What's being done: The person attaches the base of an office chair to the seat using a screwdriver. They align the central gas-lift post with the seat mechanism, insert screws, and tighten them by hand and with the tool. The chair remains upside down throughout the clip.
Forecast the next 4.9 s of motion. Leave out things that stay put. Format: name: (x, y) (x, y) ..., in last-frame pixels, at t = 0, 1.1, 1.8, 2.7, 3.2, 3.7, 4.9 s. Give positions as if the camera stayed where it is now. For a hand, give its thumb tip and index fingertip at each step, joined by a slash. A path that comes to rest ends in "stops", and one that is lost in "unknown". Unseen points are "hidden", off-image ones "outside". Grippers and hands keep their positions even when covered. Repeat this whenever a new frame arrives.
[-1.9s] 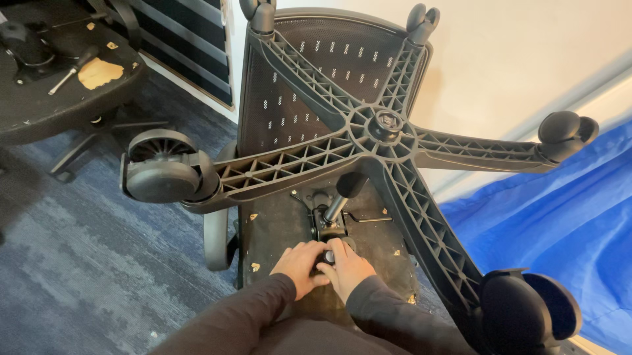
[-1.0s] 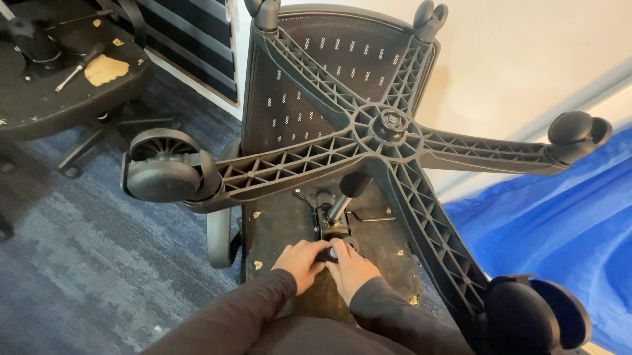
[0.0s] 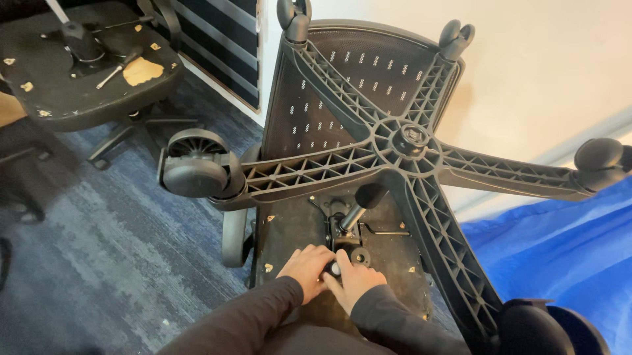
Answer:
right hand: (328, 279)/(342, 263) (325, 278)/(338, 270) (327, 267)/(332, 254) (325, 274)/(341, 259) (316, 281)/(336, 264) (319, 280)/(330, 266) (319, 272)/(341, 264)

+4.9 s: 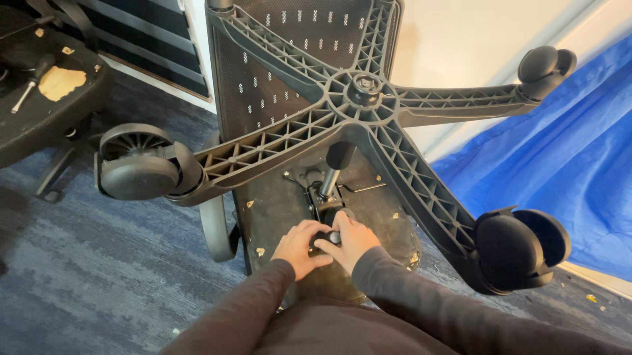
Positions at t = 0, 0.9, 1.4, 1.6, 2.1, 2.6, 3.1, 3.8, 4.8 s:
left hand: (328, 257)/(326, 232) (328, 259)/(324, 228) (329, 254)/(326, 231) (328, 249)/(322, 228) (331, 248)/(329, 227) (317, 254)/(319, 226) (302, 288)/(307, 261) (295, 282)/(292, 267) (293, 282)/(292, 272)
right hand: (319, 245)/(338, 231) (322, 248)/(329, 233) (319, 251)/(327, 234) (322, 248)/(321, 231) (322, 243)/(331, 227) (330, 241)/(341, 224) (328, 253)/(325, 239) (332, 237)/(342, 224) (337, 250)/(327, 237)

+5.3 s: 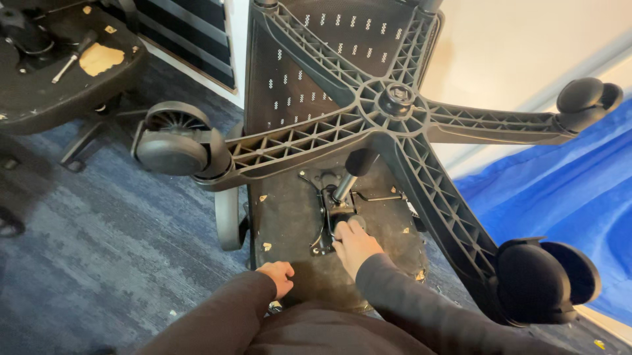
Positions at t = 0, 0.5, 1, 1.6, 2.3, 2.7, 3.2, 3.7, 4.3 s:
left hand: (287, 283)/(288, 272) (285, 281)/(289, 272) (288, 279)/(290, 270) (288, 280)/(290, 271) (326, 248)/(324, 232) (329, 248)/(320, 228) (333, 254)/(333, 233) (334, 262)/(338, 241) (330, 251)/(330, 225)
right hand: (335, 246)/(339, 237) (337, 256)/(326, 236) (333, 249)/(338, 230) (339, 255)/(329, 247) (327, 244)/(338, 224) (324, 242)/(329, 227) (328, 245)/(336, 231) (327, 251)/(347, 245) (333, 250)/(328, 233)

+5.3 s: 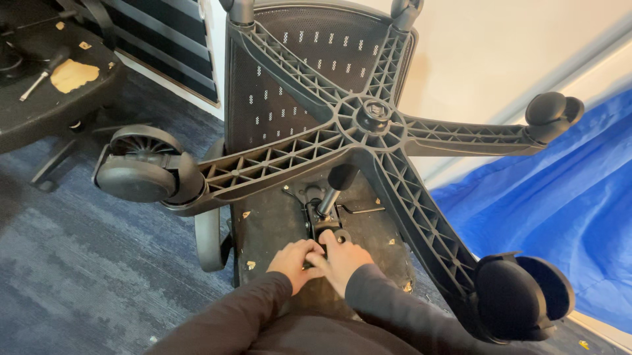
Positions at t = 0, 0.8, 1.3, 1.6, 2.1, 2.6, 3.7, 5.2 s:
black-handled screwdriver: (318, 256) (320, 255) (324, 250) (316, 255) (318, 247) (311, 243) hidden (338, 266)
left hand: (319, 271)/(320, 252) (317, 266)/(322, 246) (304, 266)/(305, 241) (294, 276)/(292, 256) (294, 287)/(295, 262) (293, 292)/(296, 266) (287, 289)/(287, 275) (291, 258)/(301, 246)
right hand: (314, 259)/(328, 247) (312, 264)/(328, 250) (333, 261)/(328, 252) (320, 263)/(308, 257) (319, 245)/(331, 233) (313, 255)/(302, 243) (320, 249)/(329, 240) (353, 264)/(354, 263)

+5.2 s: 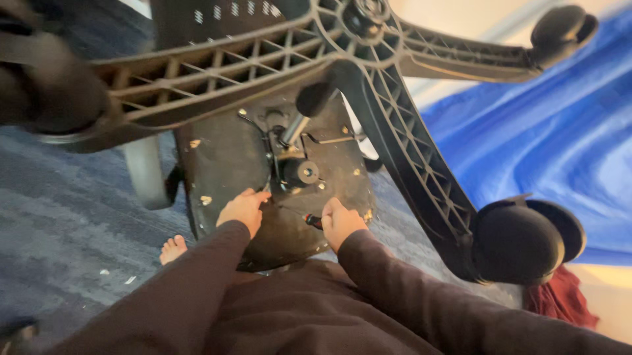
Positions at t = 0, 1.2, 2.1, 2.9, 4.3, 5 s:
black-handled screwdriver: (310, 219) (274, 243) (274, 227) stops
left hand: (256, 212)/(267, 197) (264, 211)/(263, 204) (262, 211)/(261, 198) (258, 211)/(261, 205) (253, 208)/(259, 203) (253, 223)/(255, 206)
right hand: (327, 216)/(327, 214) (301, 232)/(289, 212) (290, 234)/(286, 221) stops

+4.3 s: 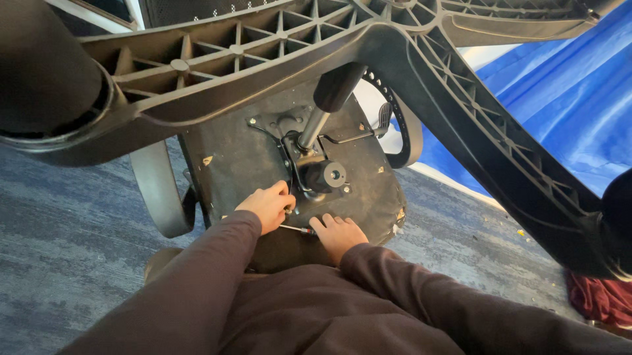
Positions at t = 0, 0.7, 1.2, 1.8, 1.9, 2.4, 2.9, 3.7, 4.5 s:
left hand: (284, 213)/(289, 208) (286, 229)/(286, 211) (285, 232)/(277, 223) (286, 234)/(281, 213) (287, 234)/(281, 216) (278, 237)/(286, 227) stops
right hand: (328, 244)/(317, 225) (326, 240)/(316, 222) (325, 237)/(317, 224) (294, 211)/(305, 203) (296, 212)/(304, 206) (296, 211)/(306, 207) (303, 217)/(300, 204) (299, 218)/(293, 212) (297, 214)/(302, 209)

